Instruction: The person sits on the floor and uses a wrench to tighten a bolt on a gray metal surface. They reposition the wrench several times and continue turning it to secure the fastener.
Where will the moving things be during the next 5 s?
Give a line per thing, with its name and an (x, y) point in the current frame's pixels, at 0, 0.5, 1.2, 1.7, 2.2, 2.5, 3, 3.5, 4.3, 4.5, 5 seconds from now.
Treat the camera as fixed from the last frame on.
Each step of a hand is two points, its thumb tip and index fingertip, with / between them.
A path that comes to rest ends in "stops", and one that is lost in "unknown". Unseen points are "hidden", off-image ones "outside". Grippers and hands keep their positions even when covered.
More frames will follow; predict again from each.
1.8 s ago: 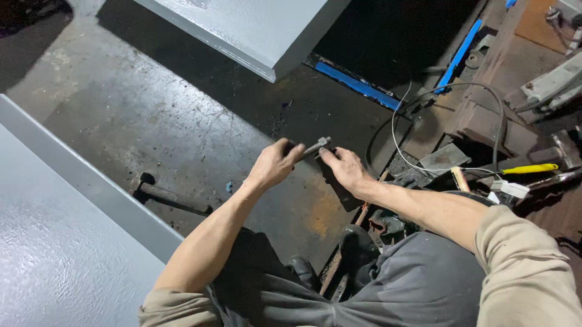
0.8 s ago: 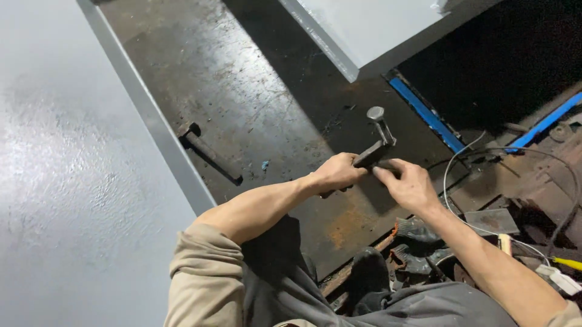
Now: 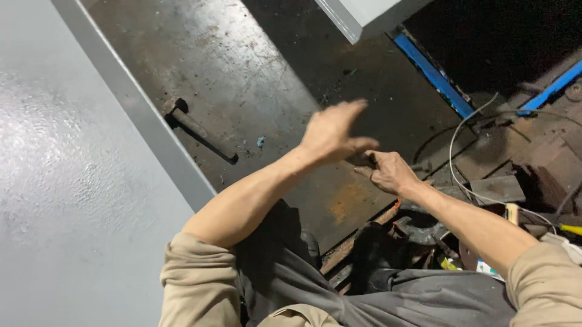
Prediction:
steel bar tool with bolt handle: (366, 160) (367, 168) (350, 183) (339, 179) (334, 175) (332, 173) (367, 162) (371, 164) (360, 177) stops
flat dark metal piece: (360, 148) (373, 149) (379, 142) (383, 144) (359, 156) (359, 162) (354, 137) (366, 150) (341, 139) (335, 136) (354, 129)
left hand: (374, 147)/(360, 99) (369, 160)/(371, 152) (369, 158)/(358, 156) (369, 167)/(347, 155) (362, 173)/(338, 155) (362, 175)/(345, 158) (366, 151)/(351, 131) (370, 161)/(371, 143) (365, 198)/(356, 162) (356, 190)/(348, 163) (367, 133)/(357, 118)
right hand: (356, 170)/(364, 163) (361, 170)/(354, 159) (372, 143)/(375, 142) (408, 123)/(408, 129) (367, 177)/(363, 143) (368, 181)/(370, 158) (374, 180)/(381, 158) (362, 163)/(369, 155) (352, 186)/(373, 169) (371, 185)/(371, 170) (377, 189)/(382, 172)

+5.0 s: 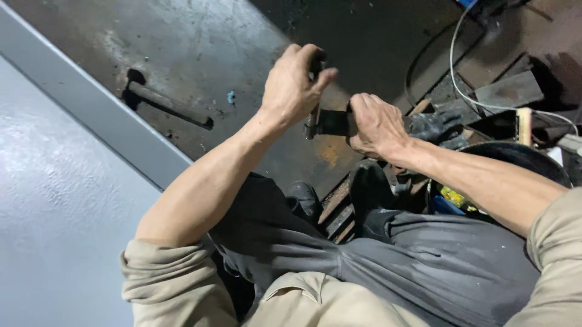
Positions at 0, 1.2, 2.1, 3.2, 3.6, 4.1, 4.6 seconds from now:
steel bar tool with bolt handle: (333, 123) (346, 129) (346, 127) (345, 124) (348, 123) (345, 130) (346, 123)
flat dark metal piece: (316, 65) (330, 109) (329, 102) stops
left hand: (333, 68)/(318, 50) (328, 100)/(318, 95) (328, 105)/(319, 100) (335, 106)/(325, 94) (334, 104)/(320, 96) (332, 103)/(326, 93) (338, 105)/(320, 94)
right hand: (359, 131)/(360, 111) (369, 125)/(361, 118) (367, 128)/(364, 117) (366, 128)/(363, 117) (372, 125)/(366, 115) (363, 135)/(359, 120) (364, 126)/(363, 111)

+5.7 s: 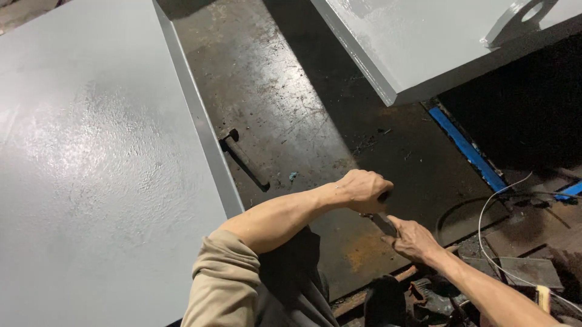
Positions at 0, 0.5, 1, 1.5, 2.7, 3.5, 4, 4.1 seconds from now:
steel bar tool with bolt handle: (384, 223) (389, 223) (397, 216) (404, 192) (372, 170) (371, 180) stops
flat dark metal piece: (384, 196) (386, 200) (391, 205) (390, 186) (350, 166) (348, 168) (349, 168) (351, 173)
left hand: (386, 202)/(380, 195) (389, 211)/(383, 197) (396, 216)/(390, 201) (392, 195)/(389, 188) (343, 157)/(339, 155) (345, 172)/(342, 163) (354, 179)/(346, 166) (350, 176)/(347, 167)
right hand: (384, 238)/(386, 219) (391, 232)/(400, 224) (393, 221)/(398, 215) (405, 191)/(410, 194) (359, 161)/(359, 164) (367, 176)/(366, 175) (371, 185)/(370, 180) (370, 183)/(369, 178)

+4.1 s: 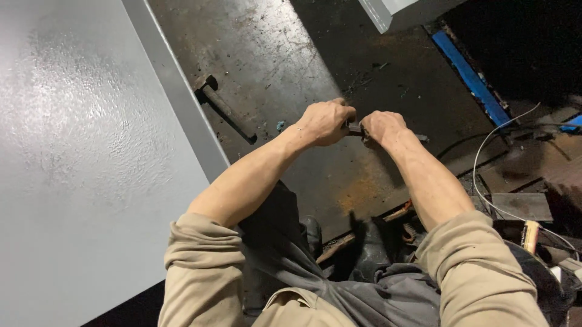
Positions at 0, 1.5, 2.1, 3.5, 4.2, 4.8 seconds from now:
flat dark metal piece: (349, 124) (351, 128) (354, 128) (359, 133) stops
left hand: (348, 128)/(345, 118) (352, 133)/(343, 124) (355, 138)/(349, 123) (359, 138)/(351, 128) (358, 139)/(353, 131) (357, 133)/(359, 130)
right hand: (370, 136)/(369, 130) (371, 143)/(370, 136) (374, 132)/(369, 133) (375, 135)/(372, 136) (376, 132)/(380, 132) (378, 134)/(383, 133)

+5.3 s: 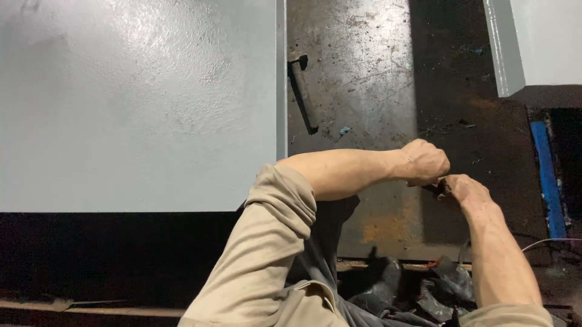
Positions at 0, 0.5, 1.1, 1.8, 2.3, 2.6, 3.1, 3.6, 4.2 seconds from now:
steel bar tool with bolt handle: (441, 190) (442, 190) (438, 188) (439, 188) (434, 189) (436, 193) (433, 192) stops
flat dark metal piece: (435, 181) (436, 182) (434, 182) (433, 178) (429, 176) (428, 179) stops
left hand: (430, 179)/(426, 173) (435, 179)/(435, 173) (431, 178)/(434, 174) (426, 186)/(423, 173) (417, 181)/(425, 171) (418, 180)/(417, 171) (418, 181)/(408, 171) (421, 184)/(416, 171) (416, 184)/(414, 172)
right hand: (441, 182)/(443, 184) (444, 184)/(445, 188) (436, 185)/(440, 185) (439, 185)/(437, 186) (430, 181)/(427, 182) (429, 187)/(428, 186) (425, 195)/(425, 188) (423, 193)/(425, 187) (426, 187)/(423, 185)

